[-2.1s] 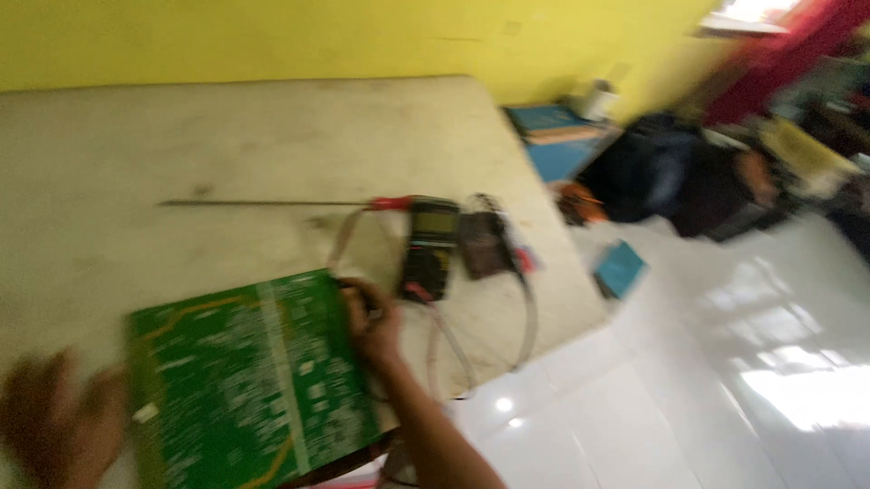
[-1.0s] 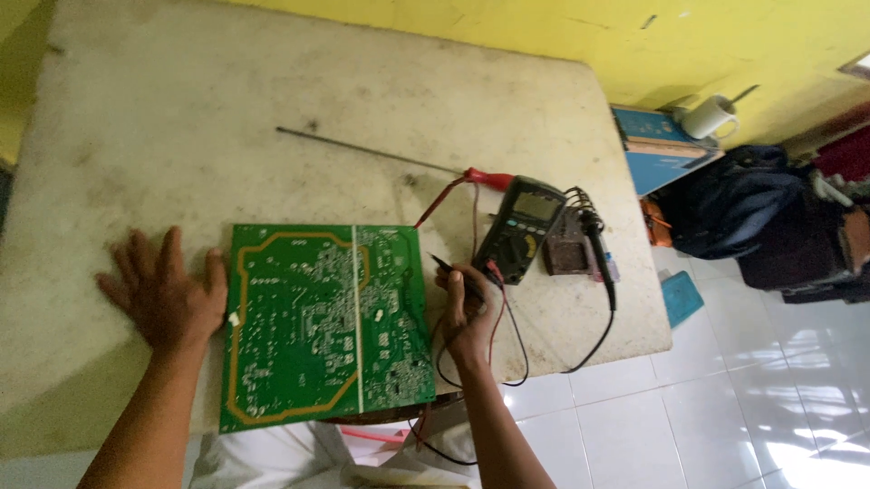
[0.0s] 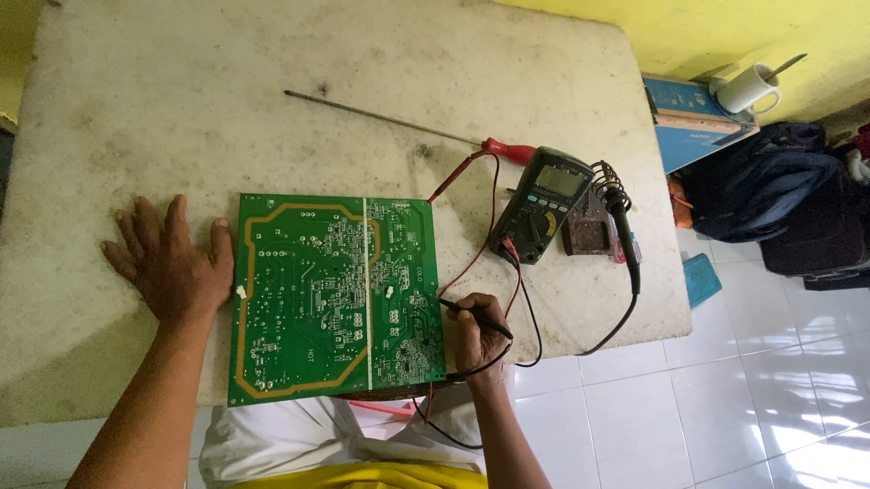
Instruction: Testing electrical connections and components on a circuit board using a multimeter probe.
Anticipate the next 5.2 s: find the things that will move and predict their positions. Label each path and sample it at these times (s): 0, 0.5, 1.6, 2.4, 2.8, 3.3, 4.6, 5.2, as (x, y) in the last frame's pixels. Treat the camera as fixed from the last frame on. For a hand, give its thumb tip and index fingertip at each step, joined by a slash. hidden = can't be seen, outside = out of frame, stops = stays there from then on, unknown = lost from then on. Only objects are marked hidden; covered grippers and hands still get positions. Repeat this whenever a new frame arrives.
left hand: (216, 226)/(179, 201) (213, 230)/(180, 204) (538, 299)/(527, 299) outside (337, 306)/(303, 330) (230, 247)/(224, 264) stops

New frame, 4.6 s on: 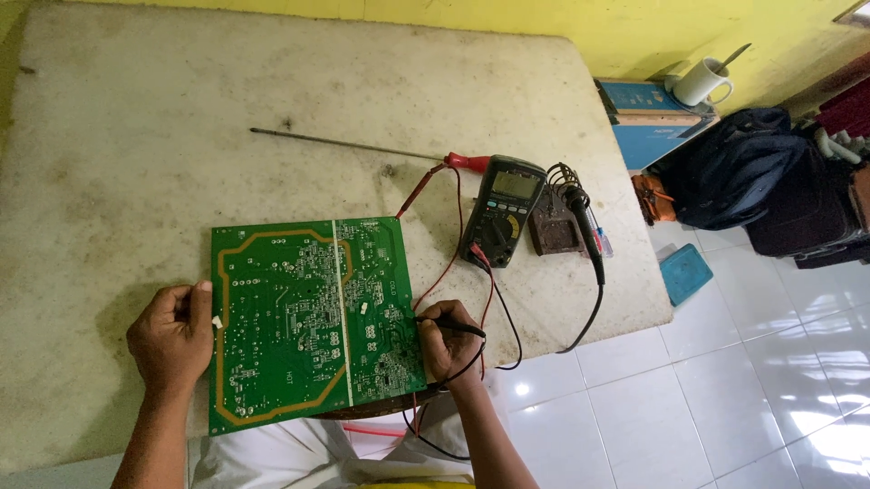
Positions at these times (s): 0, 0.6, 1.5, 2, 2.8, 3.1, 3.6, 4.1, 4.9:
black multimeter probe: (453, 325) (461, 330) (473, 385) (469, 384) (468, 385) (468, 385) (473, 393) stops
right hand: (428, 322)/(428, 318) (438, 326)/(437, 322) (447, 381)/(450, 375) stops

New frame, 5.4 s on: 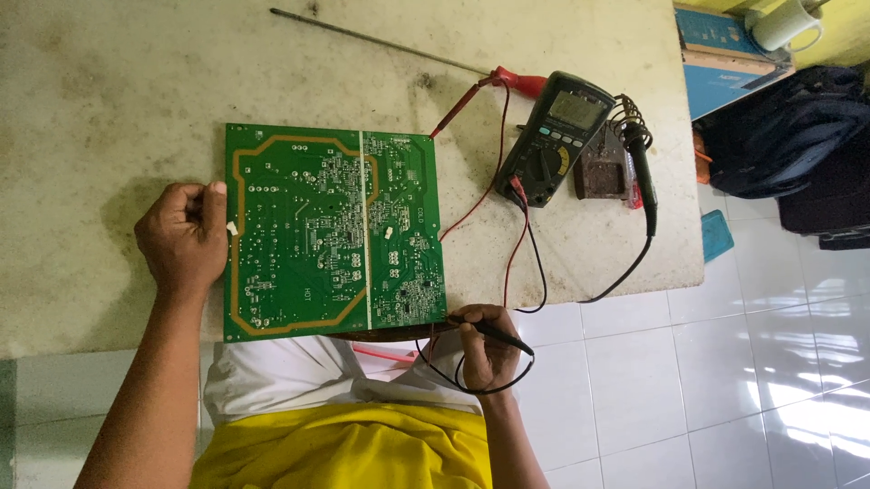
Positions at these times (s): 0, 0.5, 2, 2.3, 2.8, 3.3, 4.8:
black multimeter probe: (493, 333) (483, 341) (452, 345) (453, 344) (456, 348) (453, 347) (368, 348)
right hand: (465, 323)/(468, 321) (455, 333)/(456, 329) (419, 334)/(422, 331) (420, 334)/(422, 330) (421, 337)/(424, 335) (419, 338)/(423, 336) (341, 346)/(339, 338)

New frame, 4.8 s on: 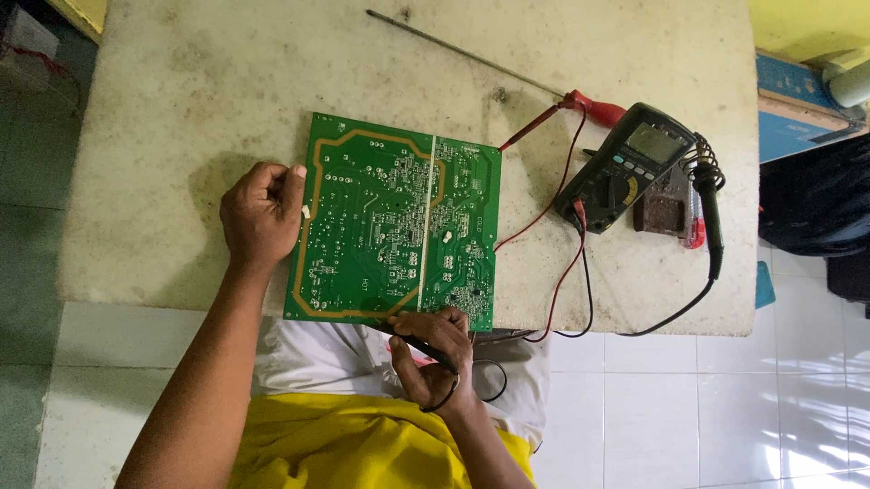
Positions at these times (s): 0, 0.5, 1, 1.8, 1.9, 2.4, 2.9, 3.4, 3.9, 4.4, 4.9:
black multimeter probe: (423, 348) (420, 345) (422, 348) (418, 346) (419, 346) (419, 345) (419, 347) (420, 346) (420, 346) (421, 346) (403, 339)
right hand: (397, 341)/(396, 334) (397, 340)/(397, 335) (396, 340)/(395, 337) (395, 341)/(394, 335) (394, 341)/(392, 334) (394, 339)/(393, 333) (393, 341)/(392, 333) (396, 340)/(396, 336) (395, 340)/(395, 334) (395, 341)/(395, 334) (377, 335)/(375, 326)

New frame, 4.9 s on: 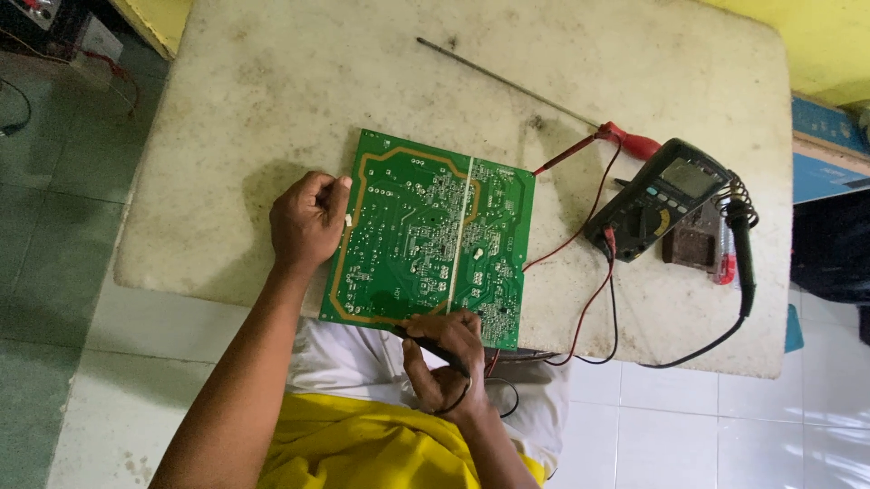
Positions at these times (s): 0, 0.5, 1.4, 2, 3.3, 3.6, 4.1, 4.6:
black multimeter probe: (435, 349) (427, 347) (425, 346) (407, 336) (379, 329) (379, 329) (379, 332) (394, 312)
right hand: (410, 343)/(409, 334) (402, 344)/(400, 336) (403, 346)/(403, 338) (380, 333)/(376, 323) (355, 334)/(353, 327) (357, 334)/(355, 328) (357, 337)/(354, 325) (360, 307)/(360, 301)

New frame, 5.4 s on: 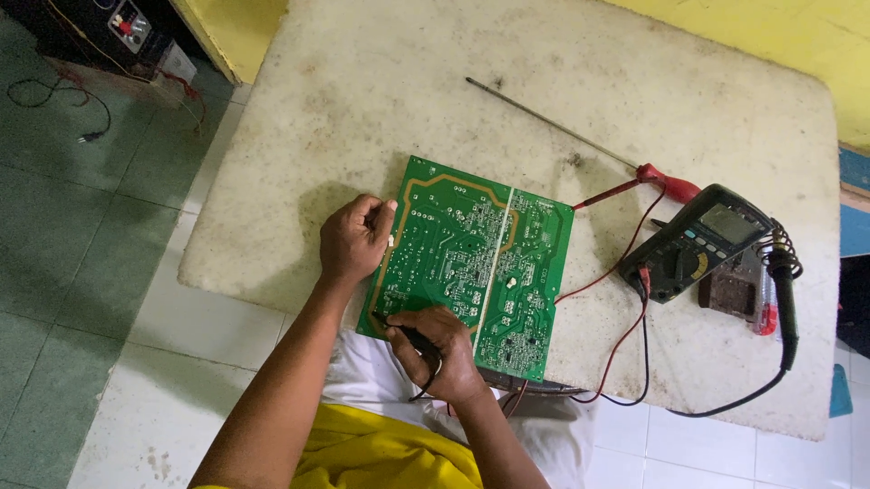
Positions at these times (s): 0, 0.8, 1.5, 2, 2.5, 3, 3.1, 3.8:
black multimeter probe: (413, 338) (415, 337) (437, 305) (422, 293) (422, 293) (427, 294) (425, 295) (421, 289)
right hand: (392, 333)/(387, 325) (394, 333)/(389, 326) (413, 293)/(410, 283) (401, 283)/(401, 278) (403, 281)/(401, 283) (404, 285)/(406, 277) (405, 285)/(406, 281) (402, 281)/(404, 272)

